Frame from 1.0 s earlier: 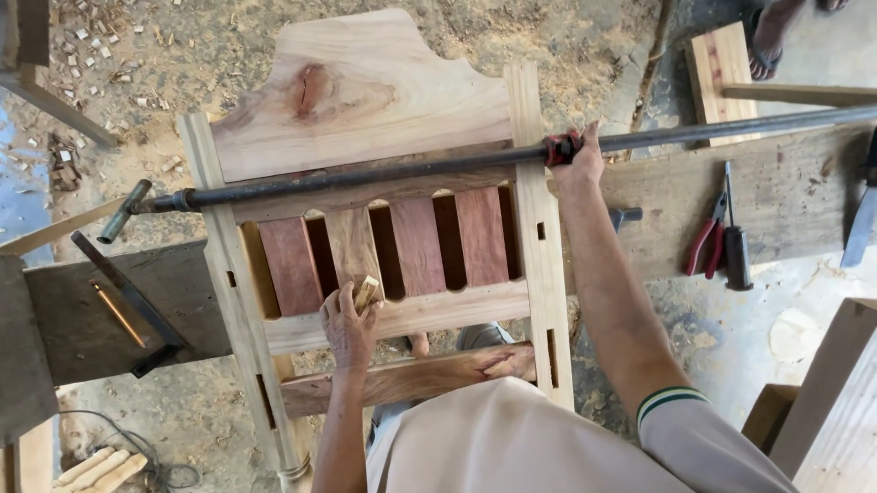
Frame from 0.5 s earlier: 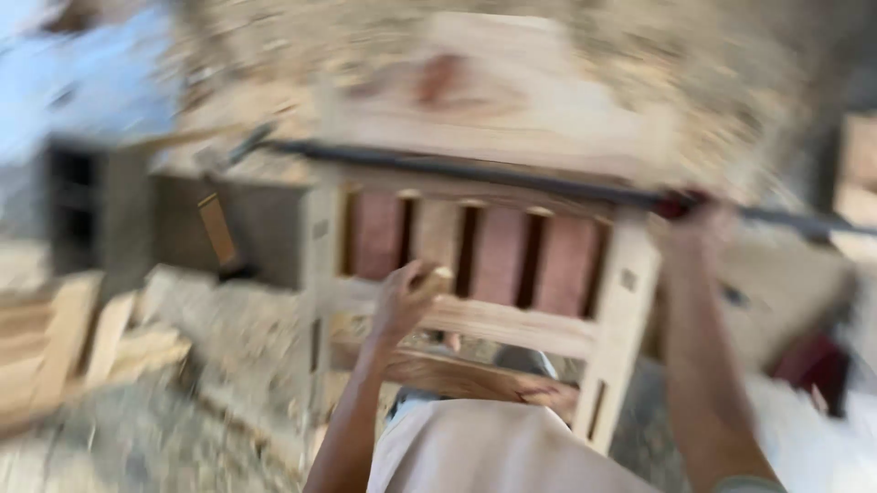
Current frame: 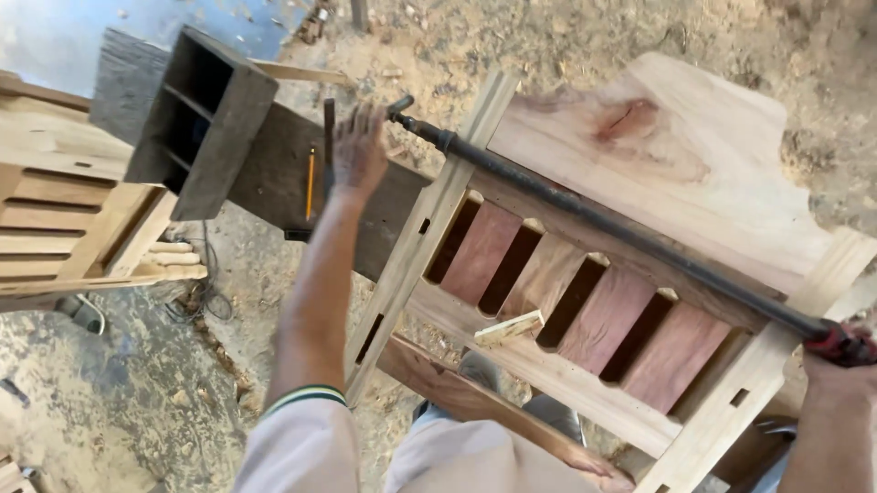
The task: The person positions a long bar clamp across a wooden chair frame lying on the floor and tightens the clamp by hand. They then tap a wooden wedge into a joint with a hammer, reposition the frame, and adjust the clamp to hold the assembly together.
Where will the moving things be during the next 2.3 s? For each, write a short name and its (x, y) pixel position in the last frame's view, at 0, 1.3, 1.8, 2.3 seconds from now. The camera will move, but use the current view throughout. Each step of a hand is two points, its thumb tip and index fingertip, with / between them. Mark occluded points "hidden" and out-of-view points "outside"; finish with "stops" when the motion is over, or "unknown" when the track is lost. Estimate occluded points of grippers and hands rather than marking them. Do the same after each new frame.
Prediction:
long metal bar clamp with red jaw: (751, 300) (788, 334) (737, 424) outside
left hand: (377, 135)/(374, 100) (407, 85)/(402, 74) unknown
right hand: outside/(867, 338) outside outside outside

